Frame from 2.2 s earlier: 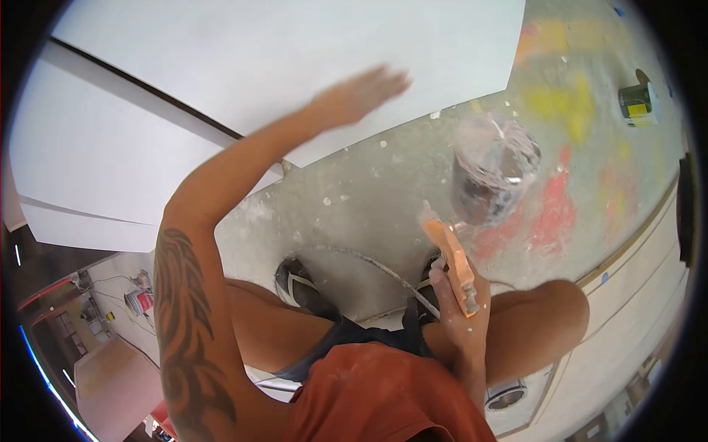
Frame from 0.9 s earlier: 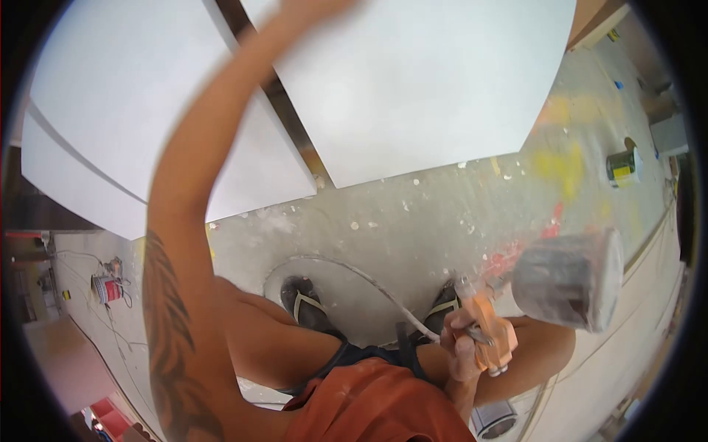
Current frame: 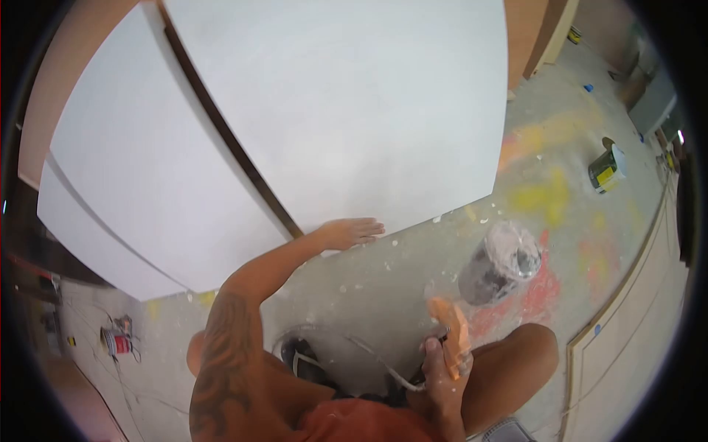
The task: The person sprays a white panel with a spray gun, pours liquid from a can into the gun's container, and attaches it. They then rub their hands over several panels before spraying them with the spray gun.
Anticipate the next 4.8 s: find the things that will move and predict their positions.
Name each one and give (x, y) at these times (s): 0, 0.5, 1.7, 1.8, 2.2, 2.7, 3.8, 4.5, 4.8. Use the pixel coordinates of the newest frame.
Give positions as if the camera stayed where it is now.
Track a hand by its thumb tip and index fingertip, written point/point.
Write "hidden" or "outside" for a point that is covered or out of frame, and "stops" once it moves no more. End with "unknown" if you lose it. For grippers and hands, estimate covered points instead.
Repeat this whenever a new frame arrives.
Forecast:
orange spray gun with metal cup: (454, 320) (479, 329) (497, 314) (508, 308) (552, 256) hidden hidden hidden hidden
left hand: (363, 235)/(379, 233) (387, 44)/(389, 22) (429, 137)/(451, 123) (442, 8)/outside (478, 138)/(492, 133) outside outside outside outside
right hand: (431, 344)/(439, 326) (456, 349)/(455, 337) (482, 322)/(481, 320) (487, 314)/(487, 307) (536, 270)/(536, 264) unknown

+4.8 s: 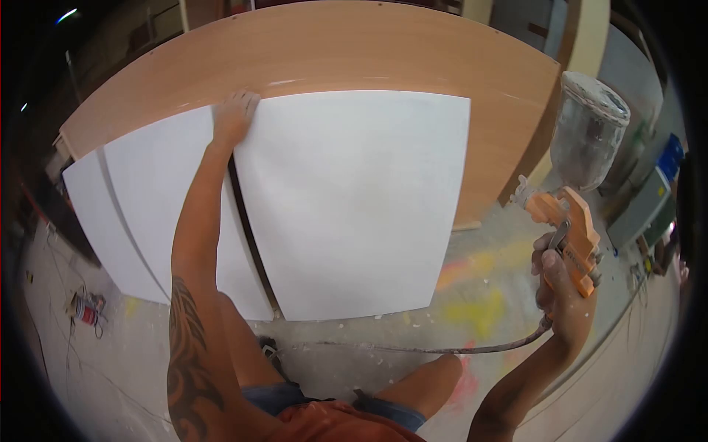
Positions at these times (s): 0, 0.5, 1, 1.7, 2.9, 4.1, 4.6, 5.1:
orange spray gun with metal cup: (570, 219) (509, 213) (600, 304) (483, 292) (323, 294) (279, 343) (256, 344) (223, 342)
left hand: (254, 103)/(256, 99) (262, 96)/(251, 94) (455, 101)/(443, 94) (205, 131)/(186, 115) (183, 146)/(181, 127) (259, 297)/(245, 297) (186, 231)/(176, 219) (152, 248)/(144, 250)
right hand: (547, 250)/(545, 242) (485, 254)/(488, 240) (574, 324)/(582, 300) (459, 332)/(465, 277) (306, 326)/(314, 293) (267, 360)/(288, 336) (245, 362)/(265, 336) (214, 360)/(235, 333)

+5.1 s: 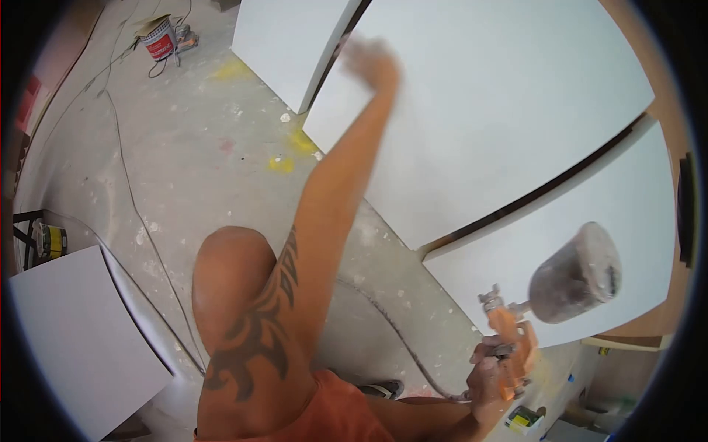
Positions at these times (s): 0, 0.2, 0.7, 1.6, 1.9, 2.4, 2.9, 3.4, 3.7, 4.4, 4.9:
orange spray gun with metal cup: (513, 334) (534, 314) (469, 250) (503, 288) (510, 300) (501, 310) (572, 327) (573, 319) (595, 306) hidden hidden
left hand: (381, 42)/(360, 33) (442, 56)/(437, 28) (361, 58)/(338, 51) (404, 216)/(386, 218) (364, 78)/(344, 69) (421, 194)/(426, 174) (492, 212)/(514, 206) (545, 74)/(565, 60) outside outside (598, 22)/(599, 5)
right hand: (490, 359)/(516, 321) (499, 339)/(544, 302) (436, 268)/(482, 237) (482, 304)/(480, 295) (490, 316)/(494, 302) (484, 325)/(491, 310) (545, 341)/(548, 328) (553, 334)/(551, 319) (579, 314)/(573, 307) unknown

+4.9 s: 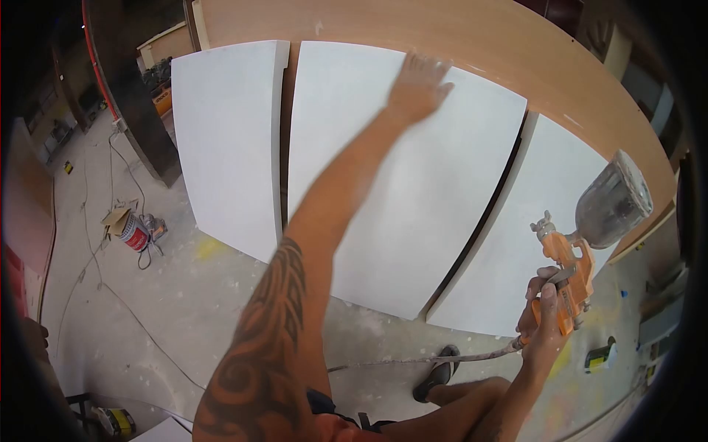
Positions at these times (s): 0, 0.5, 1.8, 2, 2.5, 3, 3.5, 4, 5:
orange spray gun with metal cup: (569, 261) (620, 216) (626, 211) (617, 212) (500, 254) (538, 277) (553, 272) (539, 276) (513, 284)
left hand: (451, 84)/(446, 61) (411, 49)/(397, 55) (436, 65)/(426, 56) (332, 61)/(320, 42) (308, 232)/(296, 241) (350, 203)/(338, 185) (438, 156)/(436, 134) (430, 249)/(453, 238) (294, 125)/(275, 103)
right hand: (550, 280)/(546, 271) (603, 232)/(594, 237) (618, 232)/(600, 225) (605, 239)/(591, 230) (494, 283)/(492, 270) (523, 296)/(524, 277) (535, 298)/(535, 284) (523, 299)/(526, 286) (482, 321)/(482, 300)

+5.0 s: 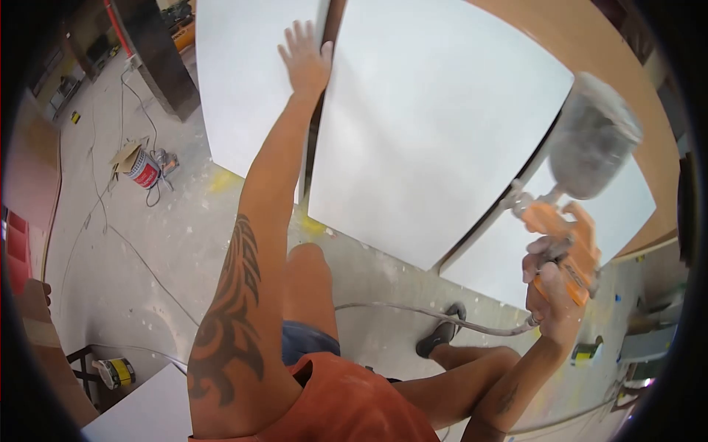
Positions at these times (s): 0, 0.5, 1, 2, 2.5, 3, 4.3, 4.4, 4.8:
orange spray gun with metal cup: (566, 232) (425, 162) (395, 71) (275, 2) (202, 14) (199, 110) (260, 157) (260, 152) (274, 159)
left hand: (338, 53)/(320, 30) (308, 128)/(281, 126) (318, 36)/(307, 15) outside outside (218, 147)/(214, 150) (271, 170)/(264, 167) (233, 112)/(224, 113) (285, 174)/(300, 167)
right hand: (539, 263)/(532, 245) (391, 212)/(430, 151) (376, 91)/(391, 86) (246, 35)/(289, 15) (181, 48)/(216, 26) (182, 127)/(211, 113) (244, 171)/(257, 173) (243, 167)/(256, 169) (258, 172)/(271, 168)

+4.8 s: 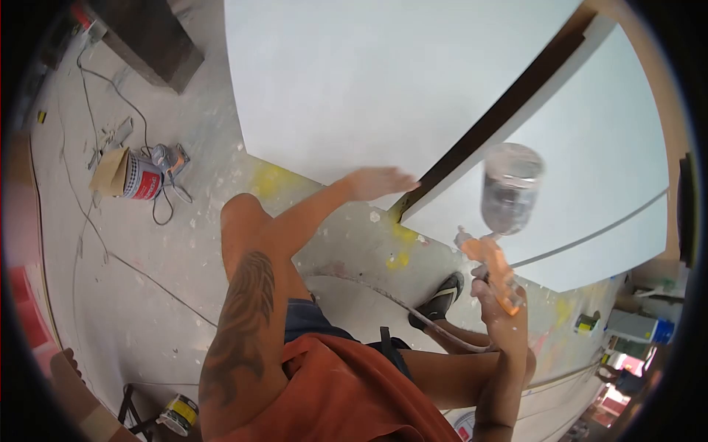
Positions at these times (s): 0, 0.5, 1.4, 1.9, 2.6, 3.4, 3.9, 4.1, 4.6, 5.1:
orange spray gun with metal cup: (494, 263) (535, 268) (601, 259) (611, 284) (569, 253) (459, 253) (511, 255) (482, 255) (552, 244) (546, 248)
left hand: (392, 190)/(414, 184) (457, 20)/outside (511, 91)/(533, 74) unknown
right hand: (479, 285)/(482, 268) (510, 289)/(513, 268) (581, 277)/(581, 251) (586, 292)/(597, 252) (526, 284)/(538, 246) (441, 279)/(445, 259) (487, 280)/(507, 235) (464, 289)/(471, 258) (516, 279)/(543, 238) (522, 272)/(534, 242)

